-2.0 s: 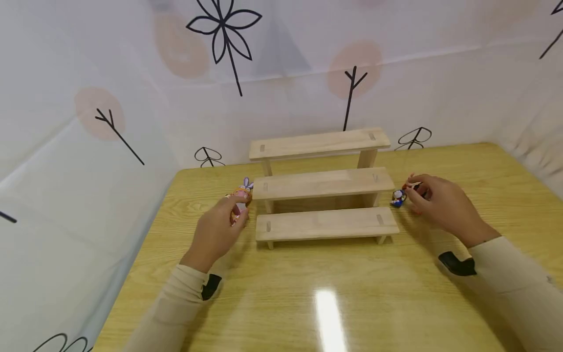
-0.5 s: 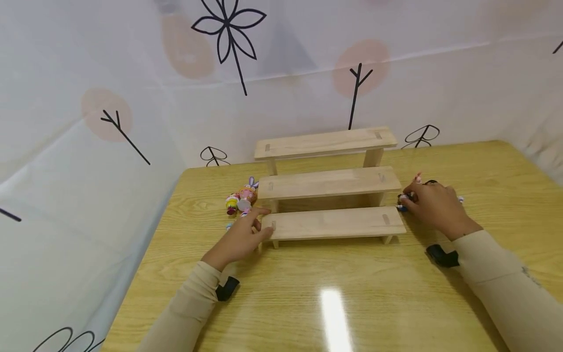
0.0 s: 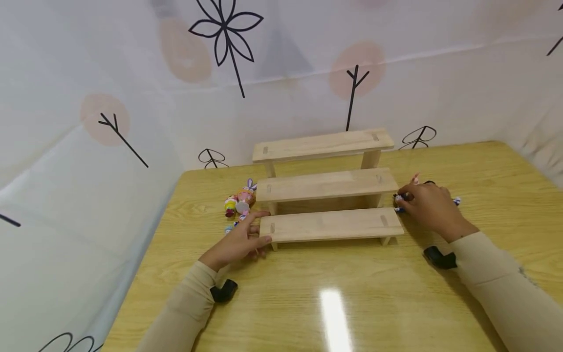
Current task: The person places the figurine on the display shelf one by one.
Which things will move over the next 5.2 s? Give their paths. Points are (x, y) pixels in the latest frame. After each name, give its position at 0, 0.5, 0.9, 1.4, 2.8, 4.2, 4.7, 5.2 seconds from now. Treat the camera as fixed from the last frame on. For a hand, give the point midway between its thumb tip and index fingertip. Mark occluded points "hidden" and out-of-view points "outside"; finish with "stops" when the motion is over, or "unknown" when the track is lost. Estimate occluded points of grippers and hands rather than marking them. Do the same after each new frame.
blue-gray donkey figurine: (400, 201) (401, 197) (405, 188) (419, 172) (352, 176) (291, 183) (281, 184) (272, 184)
right hand: (406, 198) (408, 193) (410, 184) (428, 166) (362, 175) (297, 183) (285, 183) (277, 183)

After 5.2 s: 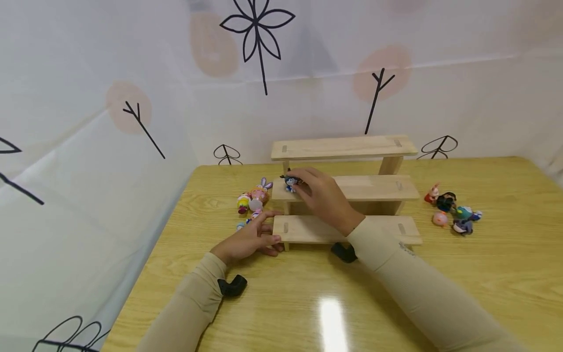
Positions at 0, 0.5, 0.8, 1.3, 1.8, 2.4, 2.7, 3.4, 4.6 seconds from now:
right hand: (297, 182) (296, 181) (297, 182) (304, 184) (340, 199) (389, 187) (411, 171) (446, 171) (437, 184)

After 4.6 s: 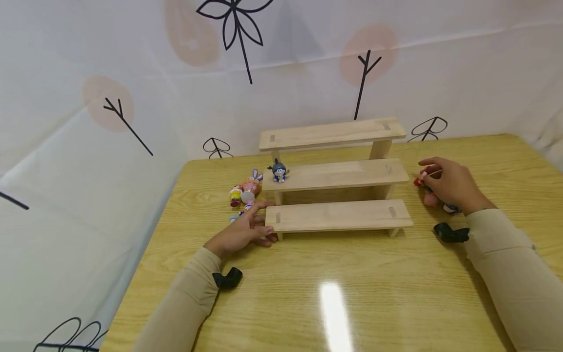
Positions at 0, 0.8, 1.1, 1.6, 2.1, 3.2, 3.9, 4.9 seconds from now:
pink Piglet figurine: (421, 179) (420, 179) (419, 177) (427, 161) (425, 156) (391, 155) (336, 160) (306, 168)
right hand: (428, 168) (425, 173) (427, 169) (436, 154) (433, 146) (398, 147) (342, 155) (310, 162)

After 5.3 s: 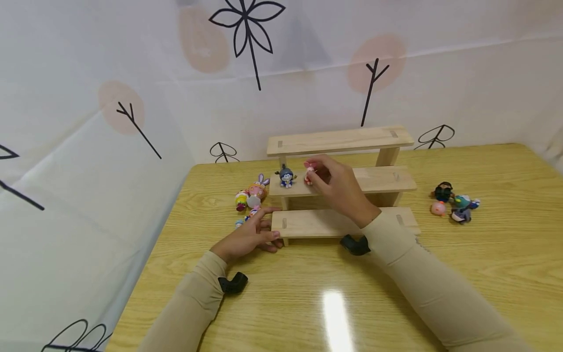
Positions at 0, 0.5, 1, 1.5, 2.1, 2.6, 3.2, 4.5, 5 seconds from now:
right hand: (313, 167) (312, 170) (312, 172) (314, 168) (344, 172) (388, 167) (425, 158) (453, 178) (453, 182)

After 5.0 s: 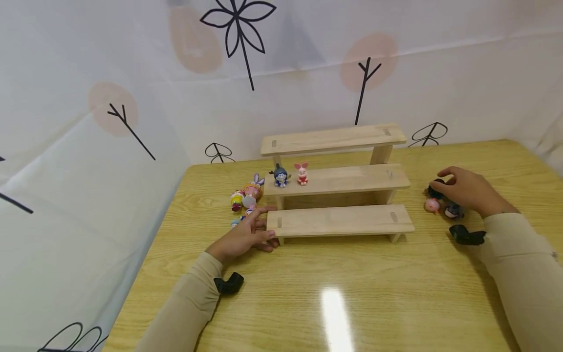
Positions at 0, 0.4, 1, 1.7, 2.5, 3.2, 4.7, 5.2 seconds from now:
toy person with blue shirt and dark cap: (435, 189) (434, 188) (431, 187) (430, 166) (419, 151) (392, 161) (329, 169) (327, 171)
right hand: (446, 179) (441, 183) (436, 183) (434, 160) (427, 144) (397, 157) (337, 166) (333, 168)

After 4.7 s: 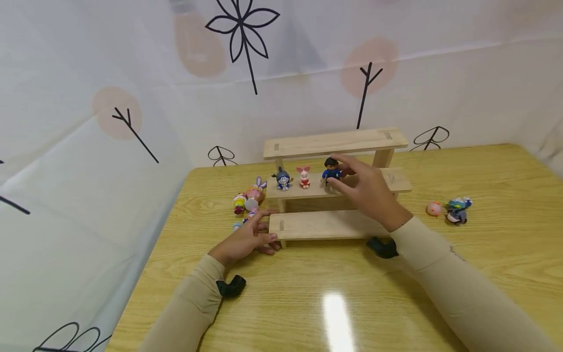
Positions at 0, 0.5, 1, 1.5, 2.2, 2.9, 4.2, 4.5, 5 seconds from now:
right hand: (339, 169) (335, 171) (337, 175) (337, 175) (359, 177) (417, 169) (436, 203) stops

